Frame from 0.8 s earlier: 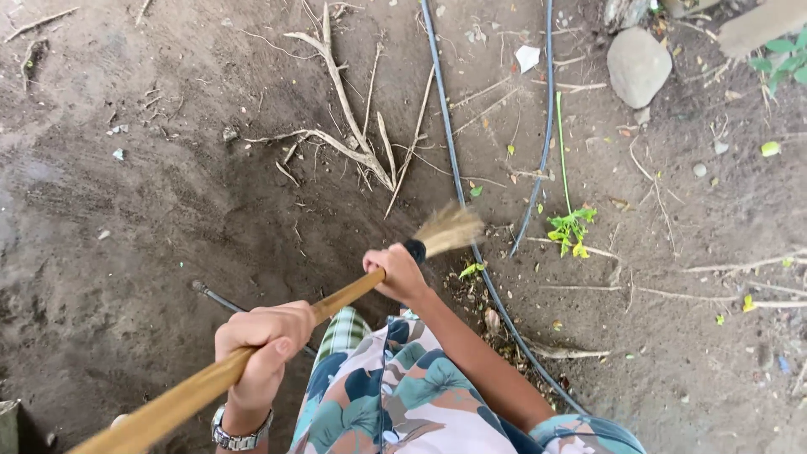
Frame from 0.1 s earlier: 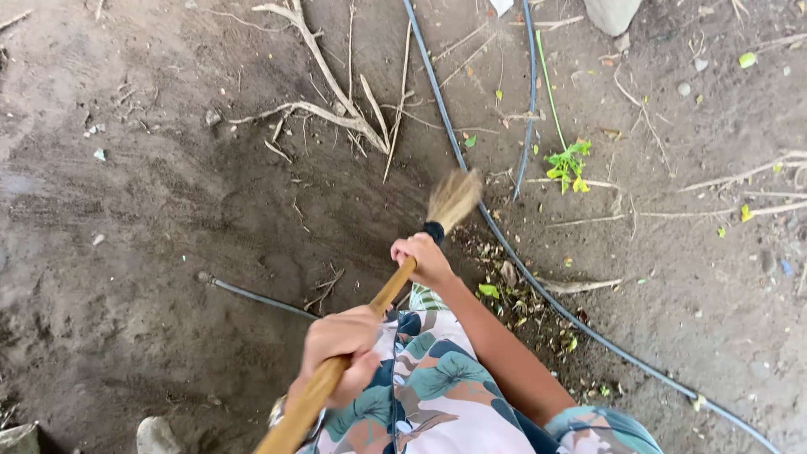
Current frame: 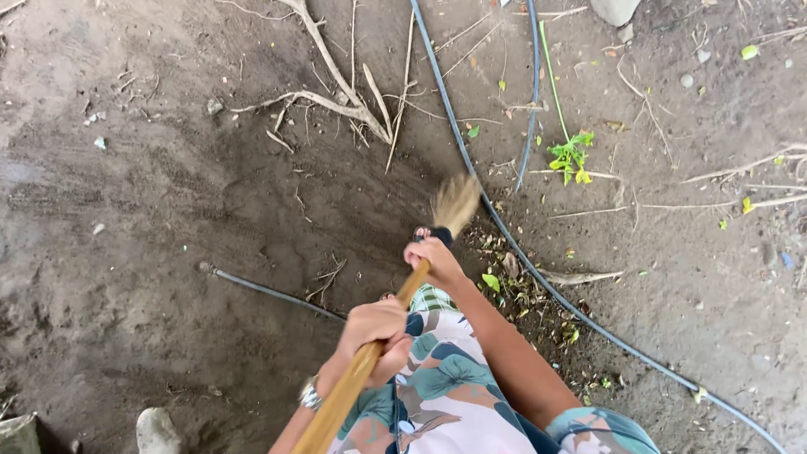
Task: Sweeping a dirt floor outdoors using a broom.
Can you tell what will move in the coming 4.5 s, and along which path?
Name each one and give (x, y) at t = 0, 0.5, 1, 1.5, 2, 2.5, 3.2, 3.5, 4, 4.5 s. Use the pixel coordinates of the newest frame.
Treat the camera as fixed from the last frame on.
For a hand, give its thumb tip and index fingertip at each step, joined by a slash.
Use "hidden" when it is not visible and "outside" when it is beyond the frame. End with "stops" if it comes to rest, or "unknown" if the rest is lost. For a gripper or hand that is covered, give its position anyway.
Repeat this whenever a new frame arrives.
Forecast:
straw broom with wooden handle: (406, 290) (388, 359) (438, 378) (458, 403) (475, 387) (466, 326) (418, 196) (440, 107) (464, 69) (513, 28)
left hand: (401, 340)/(373, 344) (359, 450)/outside (422, 424)/(405, 437) outside outside (452, 332)/(435, 356) (405, 158)/(377, 174) (451, 96)/(427, 107) outside/(445, 9) outside
right hand: (409, 261)/(411, 262) (405, 314)/(406, 311) (460, 349)/(458, 347) (454, 369)/(455, 368) (460, 348)/(460, 348) (491, 313)/(486, 310) (458, 216)/(451, 210) (437, 111)/(439, 112) (475, 109)/(471, 110) (510, 68)/(505, 66)

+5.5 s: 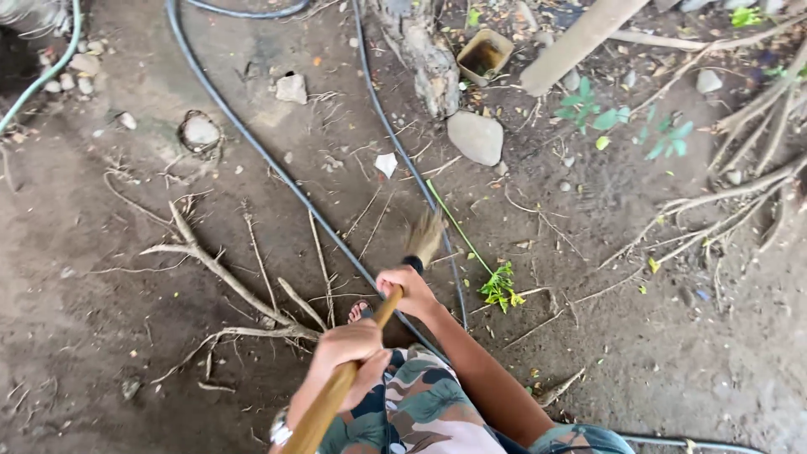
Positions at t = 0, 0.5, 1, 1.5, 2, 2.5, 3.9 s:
straw broom with wooden handle: (382, 313) (412, 300) (461, 272) (448, 219) (458, 249) (452, 283) (434, 277)
long green stem with leaves: (496, 277) (496, 277) (548, 249) (624, 217) (624, 217) (624, 217) (610, 250)
left hand: (379, 351)/(353, 364) (397, 284)/(378, 305) (473, 261)/(455, 271) (486, 233)/(455, 256) (458, 234)/(455, 252) (501, 248)/(499, 267) (490, 254)/(480, 267)
right hand: (386, 295)/(387, 294) (448, 300)/(442, 296) (454, 275)/(458, 271) (441, 210)/(439, 206) (477, 245)/(470, 241) (496, 280)/(495, 276) (519, 267)/(514, 265)

